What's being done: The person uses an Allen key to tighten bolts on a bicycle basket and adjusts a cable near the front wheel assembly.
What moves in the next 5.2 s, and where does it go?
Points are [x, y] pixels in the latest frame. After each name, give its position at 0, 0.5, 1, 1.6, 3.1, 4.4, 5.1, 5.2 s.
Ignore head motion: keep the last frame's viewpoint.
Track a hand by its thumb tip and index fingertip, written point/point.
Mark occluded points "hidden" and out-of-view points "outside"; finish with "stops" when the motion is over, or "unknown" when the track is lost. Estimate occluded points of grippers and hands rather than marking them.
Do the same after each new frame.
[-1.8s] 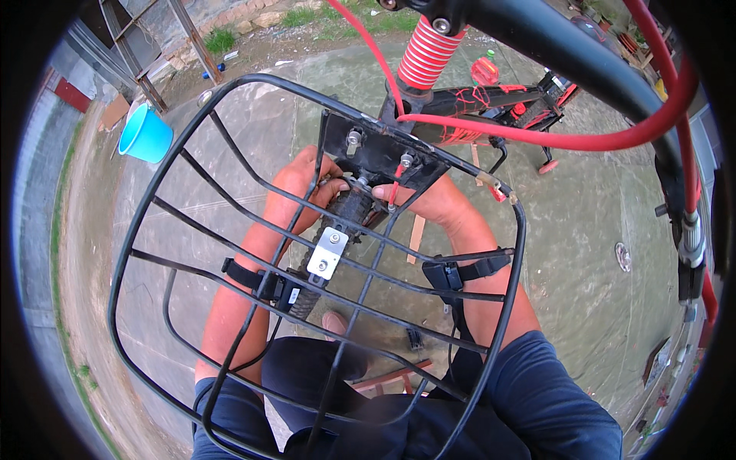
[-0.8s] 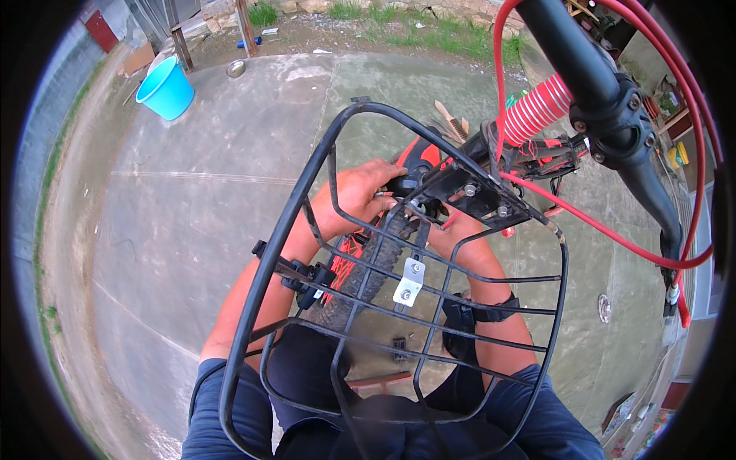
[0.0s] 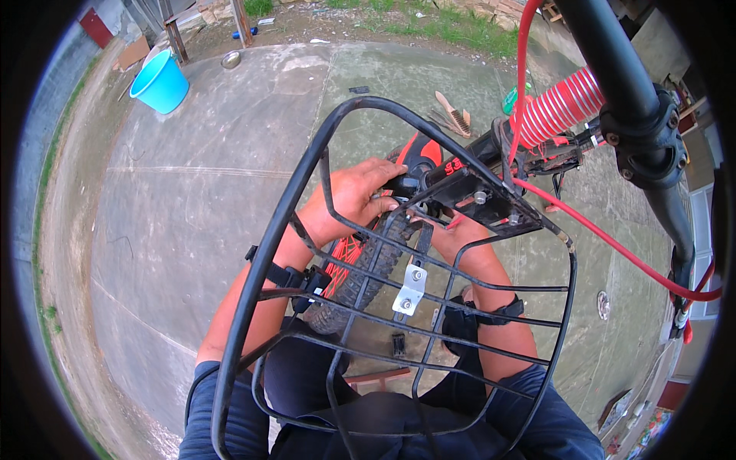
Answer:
small silver wrench: hidden hidden hidden hidden [345, 194] [288, 248] [363, 208] [363, 209]
left hand: [386, 197]/[403, 170] [386, 197]/[402, 169] [393, 203]/[403, 170] [397, 203]/[402, 171] [360, 189]/[361, 176] [273, 239]/[272, 236] [344, 198]/[340, 193] [346, 199]/[342, 194]

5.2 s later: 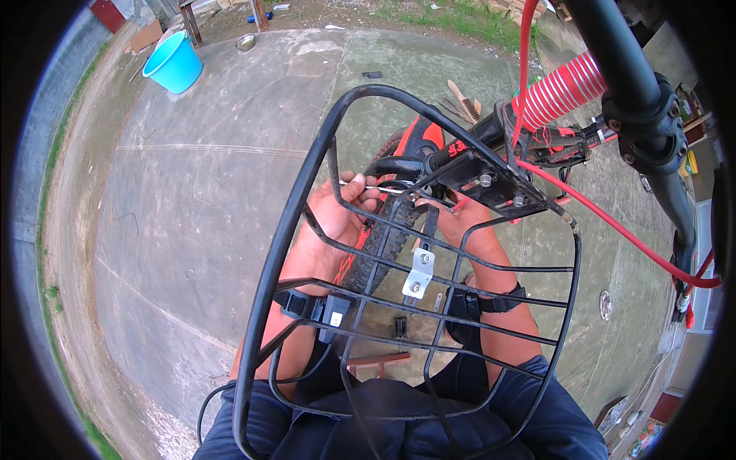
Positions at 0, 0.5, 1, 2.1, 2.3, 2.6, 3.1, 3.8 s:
small silver wrench: [375, 187] [392, 174] [374, 185] [375, 185] [375, 185] [374, 188] [375, 181] [380, 194]
left hand: [358, 177]/[354, 172] [406, 179]/[397, 166] [348, 170]/[347, 169] [342, 167]/[349, 172] [345, 171]/[351, 175] [348, 173]/[354, 176] [350, 165]/[353, 160] [356, 186]/[357, 183]

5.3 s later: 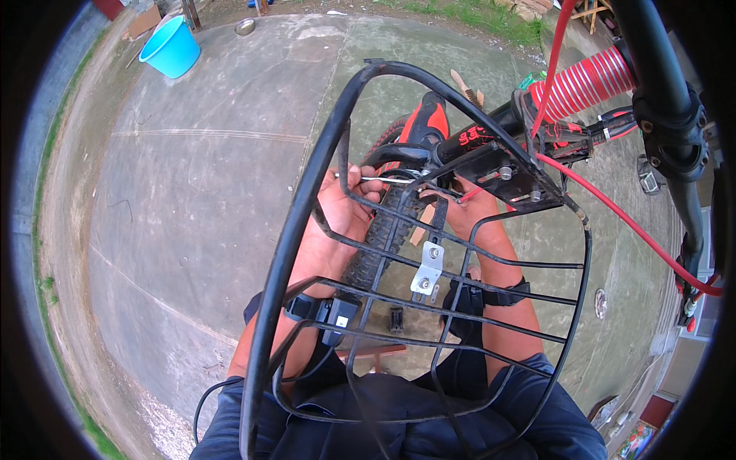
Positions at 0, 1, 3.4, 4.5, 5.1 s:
black and red bicycle with wire basket: [503, 171] [503, 171] [490, 148] [511, 146] [511, 145]
left hand: [356, 167]/[353, 165] [345, 149]/[342, 144] [371, 284]/[345, 249] [376, 280]/[354, 242] [376, 279]/[351, 240]
right hand: [426, 201]/[433, 181] [426, 199]/[434, 180] [452, 208]/[467, 175] [658, 255]/[684, 231] [666, 240]/[685, 229]

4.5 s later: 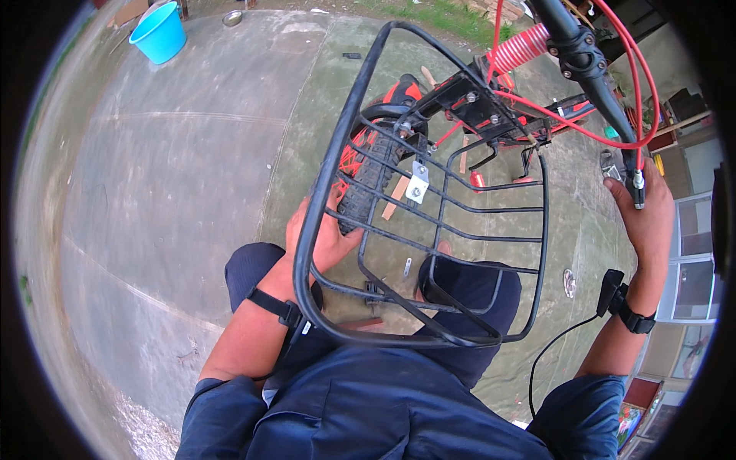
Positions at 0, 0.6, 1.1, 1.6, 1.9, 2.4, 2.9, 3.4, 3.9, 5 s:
black and red bicycle with wire basket: [474, 103] [475, 103] [478, 103] [479, 109] [490, 110] [488, 107] [490, 107] [491, 107] [484, 109] [476, 126]
left hand: [358, 229]/[338, 191] [358, 227]/[336, 189] [355, 227]/[335, 189] [360, 228]/[338, 196] [362, 229]/[339, 193] [359, 228]/[336, 194] [359, 229]/[336, 192] [358, 230]/[335, 193] [345, 204]/[323, 183] [378, 89]/[376, 84]
right hand: [612, 182]/[633, 162] [617, 171]/[634, 161] [630, 221]/[643, 167] [631, 214]/[639, 172] [635, 203]/[644, 177] [638, 213]/[642, 182] [637, 208]/[643, 181] [640, 210]/[645, 181] [642, 214]/[652, 179] [647, 239]/[651, 195]

